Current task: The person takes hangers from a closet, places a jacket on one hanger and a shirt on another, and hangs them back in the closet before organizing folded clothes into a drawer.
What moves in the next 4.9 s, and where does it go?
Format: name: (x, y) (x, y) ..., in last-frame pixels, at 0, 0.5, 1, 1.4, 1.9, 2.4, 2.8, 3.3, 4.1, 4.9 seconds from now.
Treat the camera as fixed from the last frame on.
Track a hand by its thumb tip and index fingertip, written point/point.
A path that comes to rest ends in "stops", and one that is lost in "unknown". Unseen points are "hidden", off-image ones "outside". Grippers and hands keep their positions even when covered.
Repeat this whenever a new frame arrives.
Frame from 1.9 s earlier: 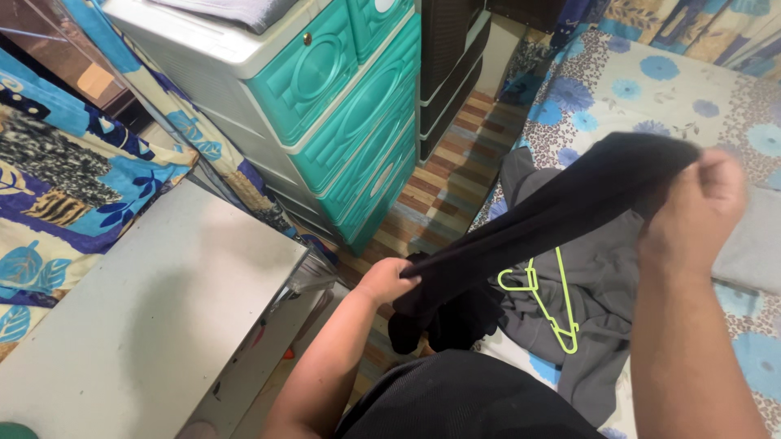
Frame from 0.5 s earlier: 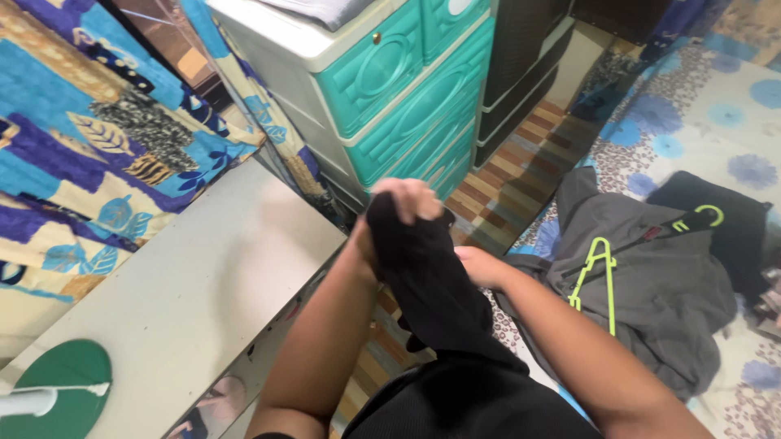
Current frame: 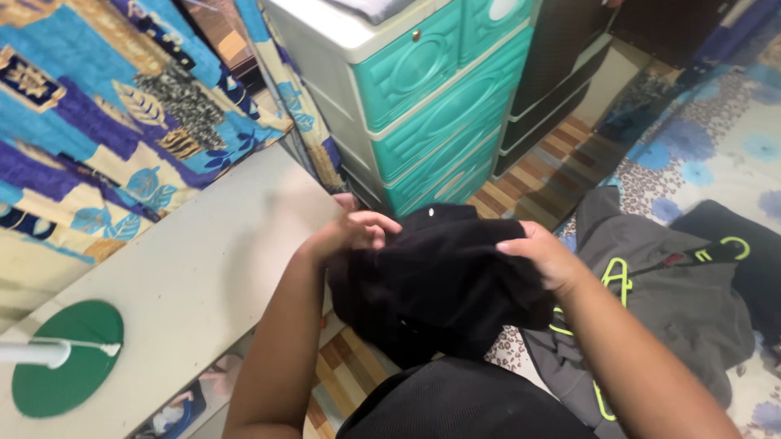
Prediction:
black button-up shirt: (439, 280) (424, 302) (417, 274) (460, 281) (452, 272) (450, 231) (428, 247) (439, 262) (362, 284) (384, 281)
lime green hanger: (607, 311) (607, 311) (607, 311) (607, 311) (607, 311) (562, 262) (533, 208) (603, 232) (463, 209) hidden
left hand: (344, 190)/(394, 231) (427, 265)/(440, 257) (389, 225)/(403, 211) (456, 252)/(436, 211) (405, 244)/(412, 243) (403, 230)/(414, 225) (379, 219)/(398, 217) (444, 208)/(453, 209) (326, 194)/(323, 167) (272, 231)/(279, 219)
right hand: (502, 246)/(489, 236) (439, 330)/(439, 324) (447, 266)/(445, 255) (460, 212)/(456, 211) (502, 255)/(505, 244) (524, 316)/(542, 306) (540, 265)/(525, 269) (462, 242)/(467, 246) (430, 261)/(419, 246) (423, 194)/(441, 202)

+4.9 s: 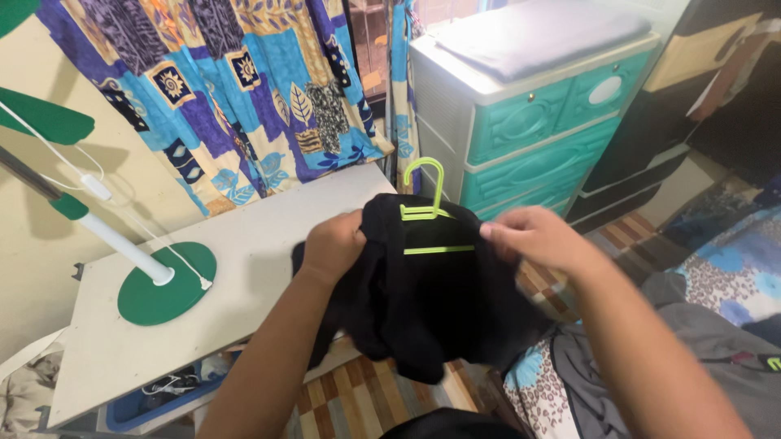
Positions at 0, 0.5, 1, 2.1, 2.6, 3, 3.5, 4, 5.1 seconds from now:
black button-up shirt: (427, 293) (456, 273) (483, 296) (495, 290) (489, 295) (477, 289) (470, 300) (537, 295) (710, 333)
lime green hanger: (427, 219) (478, 212) (518, 227) (539, 196) (523, 154) (483, 132) (487, 143) (589, 163) outside
left hand: (354, 226)/(362, 219) (425, 233)/(390, 223) (442, 263)/(423, 240) (450, 235)/(434, 235) (471, 251)/(461, 245) (473, 259)/(460, 247) (468, 275)/(480, 245) (552, 256)/(567, 232) (757, 319)/(752, 326)
right hand: (481, 230)/(493, 244) (498, 217)/(508, 196) (530, 227)/(539, 206) (550, 225)/(554, 195) (523, 248)/(528, 233) (536, 271)/(552, 258) (508, 301)/(524, 299) (594, 292)/(620, 293) outside

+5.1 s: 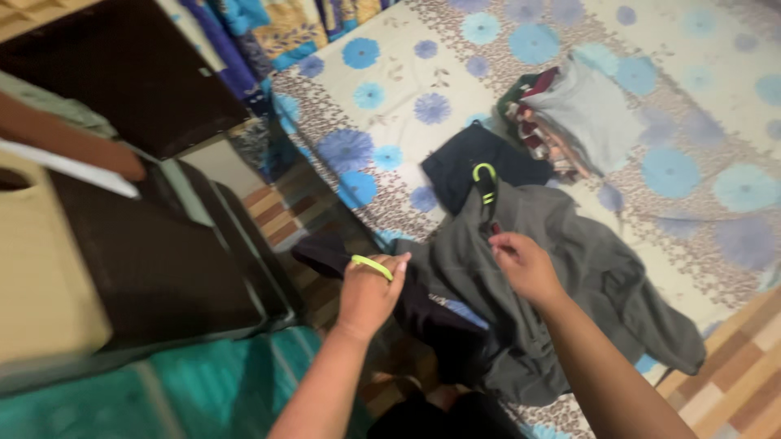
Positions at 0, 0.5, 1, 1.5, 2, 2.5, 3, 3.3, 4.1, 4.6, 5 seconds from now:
black button-up shirt: (421, 311) (384, 246) (381, 247) (268, 288) (145, 274) (54, 140) outside outside outside outside outside
lime green hanger: (372, 267) (357, 267) (350, 268) (150, 255) (16, 91) outside outside outside outside outside outside
gray zip jacket: (549, 287) (503, 285) (518, 273) (347, 113) outside outside outside outside outside outside outside
lime green hanger: (487, 189) (463, 195) (462, 214) outside outside outside outside outside outside outside outside
left hand: (405, 265)/(408, 261) (392, 253)/(393, 255) (381, 255)/(381, 258) (193, 232)/(196, 215) (48, 77)/(28, 41) outside outside outside outside outside outside
right hand: (497, 253)/(494, 242) (497, 208)/(493, 189) (485, 231)/(489, 212) (370, 9)/outside (185, 190)/(146, 123) (52, 57)/(43, 11) outside outside outside outside outside

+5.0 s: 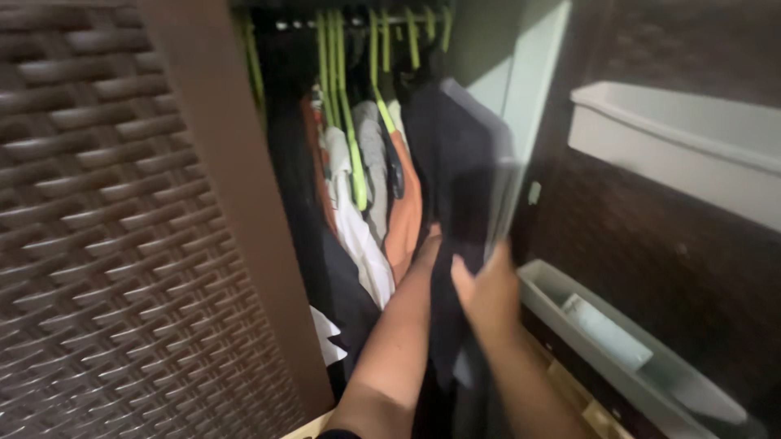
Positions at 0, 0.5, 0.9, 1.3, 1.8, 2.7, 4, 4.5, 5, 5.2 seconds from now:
black button-up shirt: (458, 201) (467, 234) (456, 217) (451, 191) (460, 246) (472, 252) hidden hidden hidden hidden
gray zip jacket: (500, 195) (514, 236) (497, 218) (487, 211) (492, 259) (485, 306) hidden hidden hidden hidden
brown woven closet door: (665, 232) (665, 232) (665, 232) (665, 232) (665, 232) (565, 309) outside stops
left hand: (457, 248)/(433, 221) (447, 303)/(440, 261) (453, 299)/(437, 270) (439, 317)/(422, 298) (451, 388)/(449, 360) (442, 400)/(441, 383) outside outside outside outside
right hand: (452, 257)/(498, 227) (483, 352)/(500, 330) (465, 339)/(471, 339) (444, 297)/(443, 292) (470, 435)/(464, 415) outside outside outside outside outside

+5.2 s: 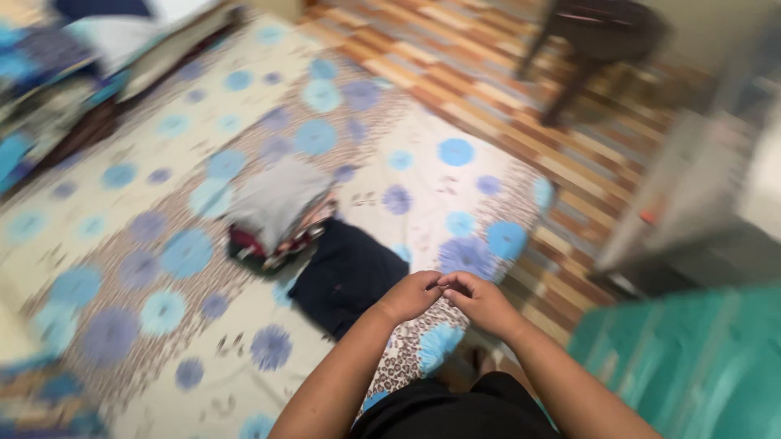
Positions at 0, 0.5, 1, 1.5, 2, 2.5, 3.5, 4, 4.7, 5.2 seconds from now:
brown plastic drawer: hidden hidden outside outside outside outside (381, 402) (367, 420) (347, 410) (347, 410)
pale blue-gray garment: hidden hidden hidden hidden hidden hidden (340, 424) (340, 424) (402, 403) (409, 397)
left hand: (444, 289)/(447, 284) (395, 267)/(393, 262) (413, 360)/(414, 357) (433, 377)/(436, 380) (435, 399)/(436, 409) (415, 420)/(413, 433) (408, 323)/(396, 329) (391, 357)/(391, 361) (418, 398)/(408, 407) (410, 380)/(412, 384)
right hand: (448, 294)/(442, 285) (428, 239)/(423, 240) (398, 328)/(398, 333) (387, 372)/(391, 379) (355, 377)/(370, 386) (377, 353)/(387, 359) (372, 348)/(373, 351) (401, 330)/(400, 331) (391, 363)/(387, 367) (404, 377)/(387, 368)

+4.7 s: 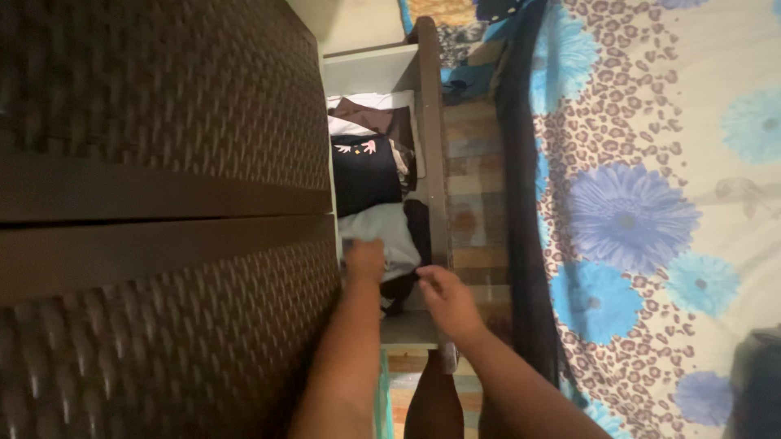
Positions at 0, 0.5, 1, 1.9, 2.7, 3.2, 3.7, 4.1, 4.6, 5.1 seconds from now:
pale blue-gray garment: (378, 238) (383, 241) (378, 246) (358, 265) stops
left hand: (376, 259)/(373, 238) (398, 265)/(393, 262) (375, 295)/(382, 247) (662, 267)/(671, 239) outside outside outside outside outside outside/(731, 298)
right hand: (423, 283)/(421, 270) (401, 269)/(424, 246) (387, 259)/(416, 236) (737, 300)/(737, 282) outside outside outside outside outside outside

